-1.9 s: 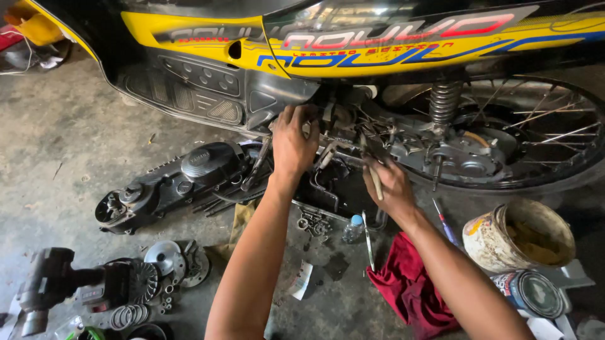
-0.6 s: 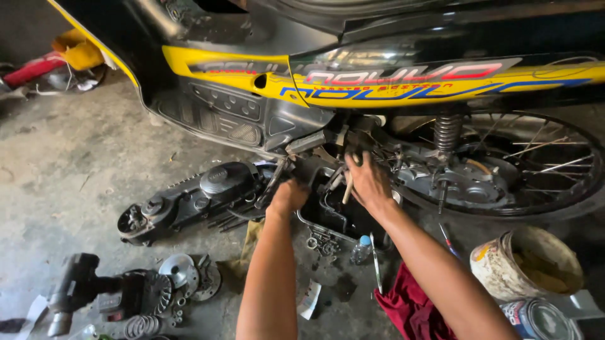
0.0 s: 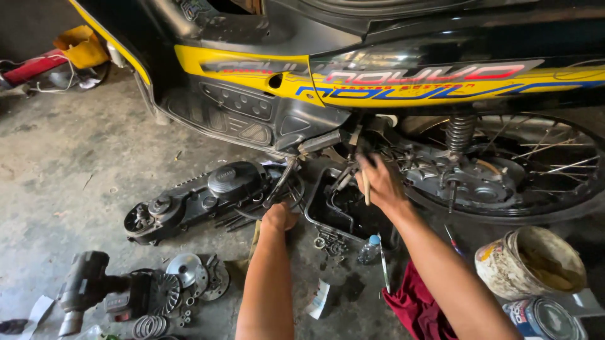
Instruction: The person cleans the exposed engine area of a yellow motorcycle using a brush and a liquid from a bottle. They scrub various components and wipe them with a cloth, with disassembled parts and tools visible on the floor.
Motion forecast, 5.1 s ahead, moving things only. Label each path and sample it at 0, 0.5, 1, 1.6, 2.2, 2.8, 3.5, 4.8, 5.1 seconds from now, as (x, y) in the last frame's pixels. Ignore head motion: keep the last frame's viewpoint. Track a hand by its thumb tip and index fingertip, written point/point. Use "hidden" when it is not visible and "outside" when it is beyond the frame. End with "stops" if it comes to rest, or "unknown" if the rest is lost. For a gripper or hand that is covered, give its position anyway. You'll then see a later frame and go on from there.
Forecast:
wooden-handled paint brush: (364, 173) (355, 168) (358, 168) (358, 173) (354, 176) (350, 174) (352, 180) stops
left hand: (294, 217)/(286, 214) (307, 212)/(299, 213) (299, 216)/(294, 217) (303, 213)/(294, 215) (301, 210)/(292, 212) (302, 208)/(292, 210) (303, 210)/(293, 213) (306, 204)/(292, 206) (301, 208)/(289, 212)
right hand: (358, 174)/(356, 160) (348, 171)/(348, 152) (357, 171)/(360, 152) (358, 172)/(360, 152) (356, 154)/(369, 154) (350, 170)/(352, 148) (349, 172)/(340, 155) (349, 169)/(353, 151) (349, 165)/(355, 147)

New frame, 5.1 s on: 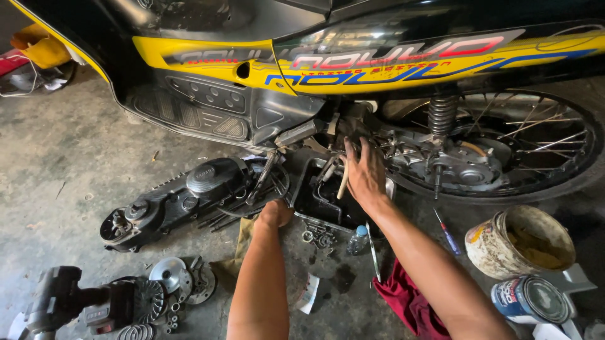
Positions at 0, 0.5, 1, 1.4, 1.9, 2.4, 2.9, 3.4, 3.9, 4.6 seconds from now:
right hand: (341, 158)/(346, 139) (335, 157)/(347, 139) (333, 160)/(338, 142) (347, 167)/(335, 150) (330, 154)/(343, 140) (352, 163)/(344, 145) (344, 164)/(347, 144) (339, 164)/(336, 145) (339, 157)/(344, 142) (339, 165)/(342, 149)

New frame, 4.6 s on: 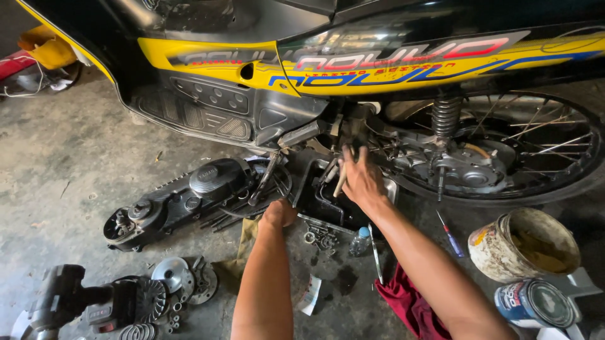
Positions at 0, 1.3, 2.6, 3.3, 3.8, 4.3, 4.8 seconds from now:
wooden-handled paint brush: (343, 172) (356, 173) (368, 161) (364, 158) (364, 155) (368, 162) (367, 153)
right hand: (341, 166)/(344, 151) (351, 167)/(343, 155) (361, 160)/(361, 146) (357, 164)/(357, 150) (357, 158)/(356, 142) (363, 158)/(358, 143) (362, 156)/(360, 142)

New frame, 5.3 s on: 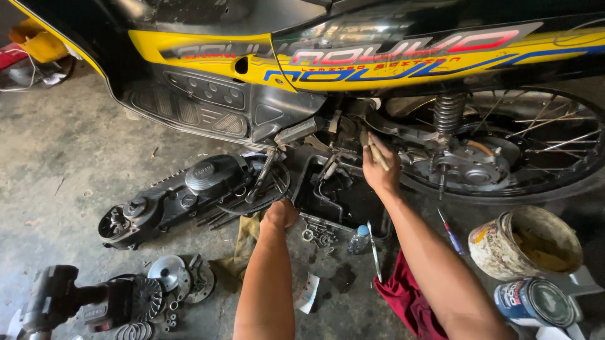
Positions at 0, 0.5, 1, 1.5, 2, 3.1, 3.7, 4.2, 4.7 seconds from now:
wooden-handled paint brush: (372, 147) (374, 147) (374, 146) (364, 160) (364, 160) (365, 158) (368, 156) (377, 152) (373, 150)
right hand: (367, 150)/(367, 135) (369, 148)/(369, 133) (369, 150)/(369, 135) (361, 158)/(360, 145) (360, 157)/(360, 144) (360, 153)/(359, 143) (362, 152)/(361, 142) (372, 152)/(373, 140) (367, 148)/(369, 136)

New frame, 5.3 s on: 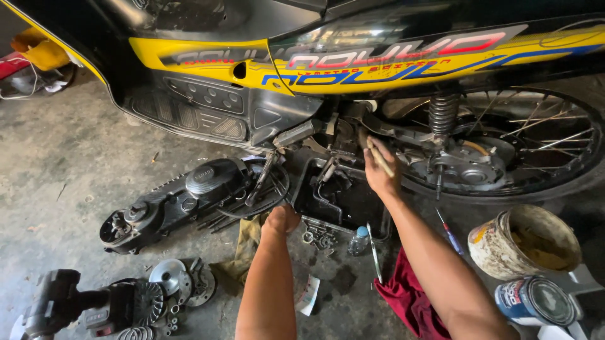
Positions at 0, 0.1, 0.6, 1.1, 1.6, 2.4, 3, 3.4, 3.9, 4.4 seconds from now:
wooden-handled paint brush: (373, 151) (376, 153) (366, 154) (352, 157) (349, 157) (371, 161) (381, 143) (379, 141) (377, 138) (376, 137)
right hand: (366, 152)/(367, 140) (369, 154)/(370, 139) (360, 152)/(361, 140) (351, 168)/(355, 145) (353, 163)/(357, 139) (363, 158)/(365, 144) (391, 145)/(387, 147) (391, 140)/(391, 143) (382, 136)/(385, 137) (379, 136)/(381, 137)

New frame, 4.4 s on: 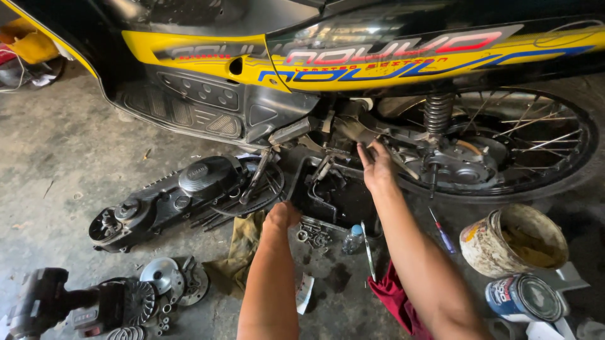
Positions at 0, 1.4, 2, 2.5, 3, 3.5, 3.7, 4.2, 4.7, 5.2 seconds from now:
wooden-handled paint brush: (372, 141) (365, 155) (365, 153) (373, 152) (358, 167) (354, 155) (381, 165) (390, 162) (385, 163) (391, 159)
right hand: (375, 140)/(377, 141) (360, 153)/(364, 142) (358, 150)/(359, 139) (365, 146)/(364, 145) (350, 162)/(347, 150) (346, 152)/(347, 141) (371, 150)/(382, 144) (384, 143)/(393, 146) (380, 143)/(388, 142) (384, 141)/(388, 138)

